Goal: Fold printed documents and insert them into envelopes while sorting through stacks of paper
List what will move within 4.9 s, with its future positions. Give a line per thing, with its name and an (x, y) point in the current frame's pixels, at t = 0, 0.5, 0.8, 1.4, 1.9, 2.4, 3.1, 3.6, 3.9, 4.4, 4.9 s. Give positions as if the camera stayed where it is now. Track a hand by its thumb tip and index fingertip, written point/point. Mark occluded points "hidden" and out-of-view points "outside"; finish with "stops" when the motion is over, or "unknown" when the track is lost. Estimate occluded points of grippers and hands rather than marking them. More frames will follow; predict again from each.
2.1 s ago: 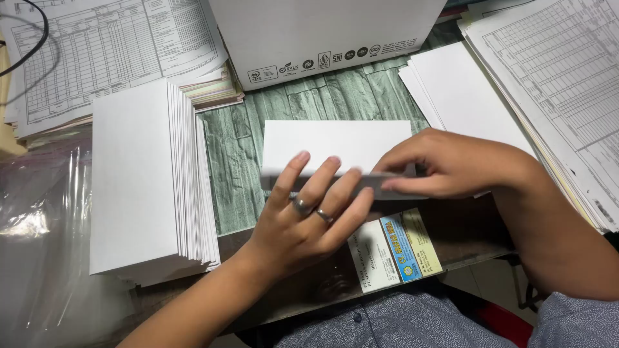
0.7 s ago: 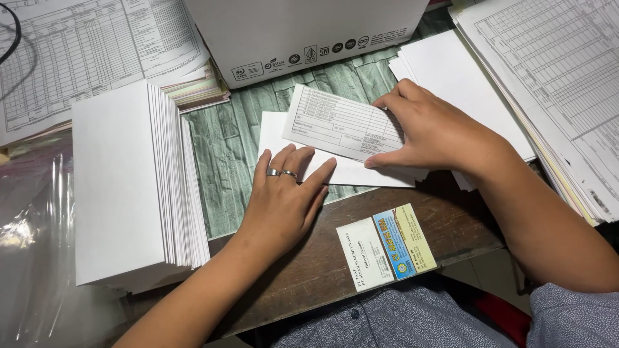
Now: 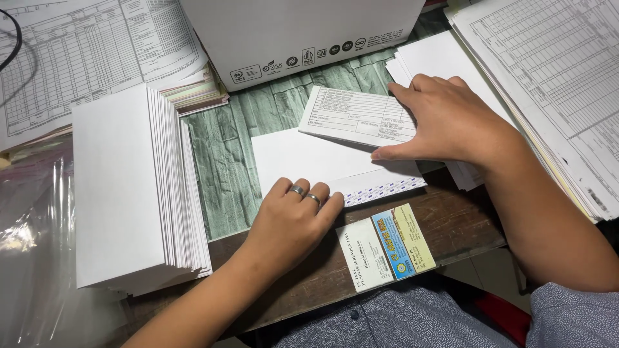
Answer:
white envelope: (334, 166) (297, 147) (315, 155) (323, 166) (314, 139) (308, 137) (305, 137) (310, 138) stops
folded printed form: (361, 119) (365, 94) (357, 103) (336, 140) (347, 183) (358, 182) (359, 169) (354, 156) (345, 151) (337, 157) (334, 161)
left hand: (334, 203)/(330, 202) (329, 203)/(325, 188) (328, 204)/(339, 189) (312, 187)/(300, 173) (306, 186)/(306, 169) (291, 166)/(297, 184) (303, 189)/(310, 167) (305, 189)/(316, 177) (311, 194)/(320, 177) (326, 192)/(313, 144) (306, 187)/(313, 161)
right hand: (377, 160)/(394, 89) (385, 136)/(387, 58) (382, 141)/(375, 73) (381, 159)/(348, 112) (392, 166)/(359, 155) (383, 159)/(358, 159) (370, 207)/(336, 155) (343, 184)/(330, 180) (332, 251)/(322, 192) (344, 228)/(321, 159) (337, 218)/(320, 154)

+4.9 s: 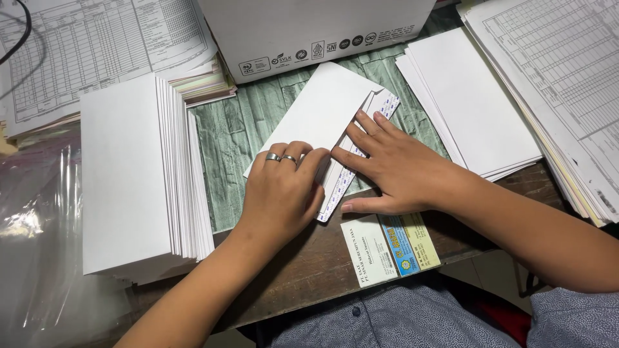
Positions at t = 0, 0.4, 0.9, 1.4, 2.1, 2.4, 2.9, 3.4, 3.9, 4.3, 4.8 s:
white envelope: (319, 133) (317, 132) (325, 132) (332, 131) (334, 133) (338, 136) (345, 124) (331, 135) (323, 142) (328, 154) (328, 160)
left hand: (314, 180)/(322, 154) (315, 175)/(312, 167) (326, 173)/(326, 169) (320, 178)/(328, 164) (325, 182)/(331, 169) (327, 179)/(336, 172) (342, 195)/(328, 146) (332, 188)/(309, 151) (317, 177)/(320, 170) (336, 184)/(329, 183) (349, 196)/(332, 182)
right hand: (344, 212)/(328, 148) (336, 208)/(327, 146) (333, 249)/(331, 198) (326, 230)/(321, 198) (325, 237)/(331, 201) (335, 225)/(334, 187) (348, 228)/(339, 169) (371, 181)/(358, 124) (371, 154)/(365, 126) (375, 182)/(366, 130) (369, 192)/(363, 136)

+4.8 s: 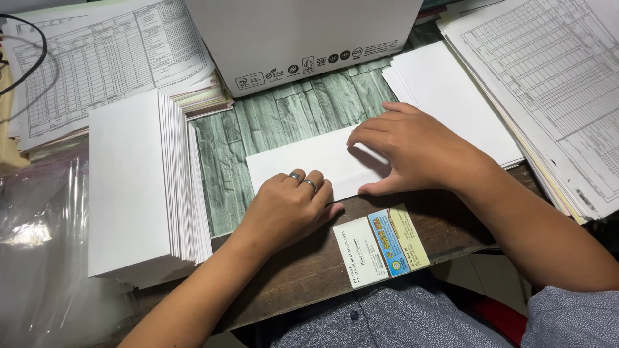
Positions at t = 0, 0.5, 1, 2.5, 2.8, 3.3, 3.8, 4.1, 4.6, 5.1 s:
white envelope: (319, 167) (318, 175) (316, 174) (130, 176) (125, 171) (127, 177) (130, 176) (130, 180) (133, 176) (147, 162)
tall stack of white envelopes: (141, 186) (141, 186) (141, 186) (141, 186) (141, 186) (139, 185) (143, 184) (142, 187) (143, 184) (157, 171)
left hand: (338, 200)/(323, 187) (339, 206)/(328, 193) (341, 202)/(333, 189) (88, 159)/(60, 144) (30, 139)/(34, 114) outside/(71, 117) (11, 140)/(70, 112) (43, 135)/(93, 109) (37, 138)/(87, 111) unknown
right hand: (358, 196)/(351, 144) (364, 208)/(355, 152) (364, 207)/(353, 144) (333, 165)/(324, 159) (252, 134)/(249, 97) (130, 167)/(156, 110) (138, 117)/(171, 73) (137, 129)/(162, 84) (139, 123)/(161, 79) (372, 247)/(348, 197)

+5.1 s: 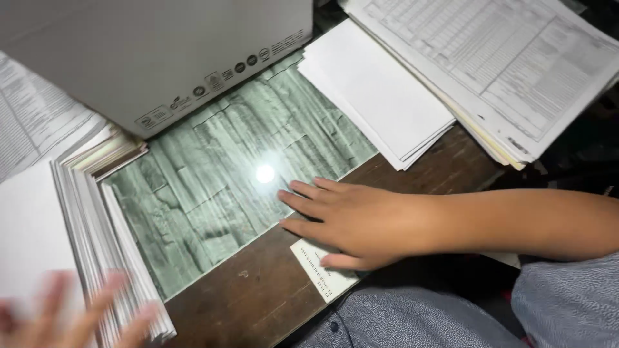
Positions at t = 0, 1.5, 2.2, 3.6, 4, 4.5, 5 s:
printed form sheet: (488, 53) (473, 35) (450, 58) (285, 235) (242, 138) (245, 202) (259, 185)
right hand: (320, 265)/(281, 223) (477, 96)/(493, 90) (491, 67)/(479, 59) (400, 185)/(336, 186) (344, 128)/(342, 120) (292, 126)/(292, 128) (297, 129)/(295, 137)

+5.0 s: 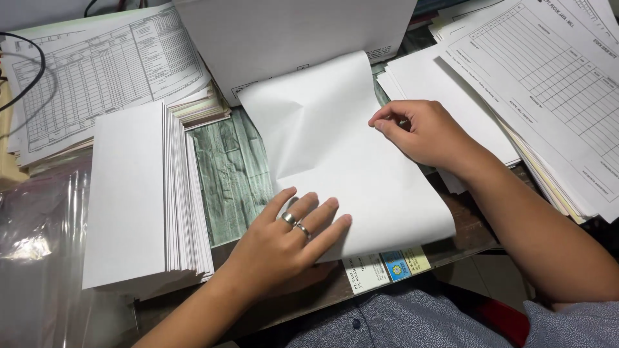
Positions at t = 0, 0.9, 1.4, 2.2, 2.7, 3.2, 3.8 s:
printed form sheet: (343, 159) (333, 184) (312, 161) (317, 148) (332, 148) (348, 160) (341, 173)
left hand: (329, 239)/(348, 220) (333, 268)/(342, 260) (257, 222)/(283, 205) (245, 162)/(259, 164) (307, 201)/(290, 187) (329, 249)/(309, 212) (311, 230)/(276, 185)
right hand: (379, 124)/(373, 131) (388, 129)/(377, 140) (396, 175)/(359, 124) (376, 154)/(357, 152) (378, 112)/(377, 126) (384, 123)/(387, 124) (369, 136)/(388, 140)

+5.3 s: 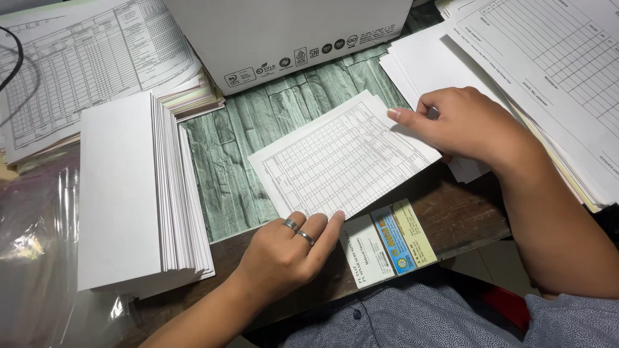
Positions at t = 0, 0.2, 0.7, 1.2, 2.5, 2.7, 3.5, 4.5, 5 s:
printed form sheet: (345, 161) (357, 166) (354, 212) (349, 221) (333, 173) (328, 173) (322, 168) (333, 141) (314, 117)
left hand: (327, 226)/(338, 214) (340, 239)/(350, 229) (316, 193)/(302, 147) (302, 183)/(306, 179) (270, 164)/(275, 162) (265, 161)/(270, 161) (245, 155)/(244, 143) (334, 242)/(329, 180) (268, 178)/(276, 173)
right hand: (391, 116)/(425, 139) (392, 116)/(395, 108) (362, 145)/(348, 150) (339, 127)/(332, 138) (380, 96)/(369, 96) (396, 98)/(364, 82) (427, 135)/(415, 115) (436, 70)/(395, 92) (397, 93)/(390, 80)

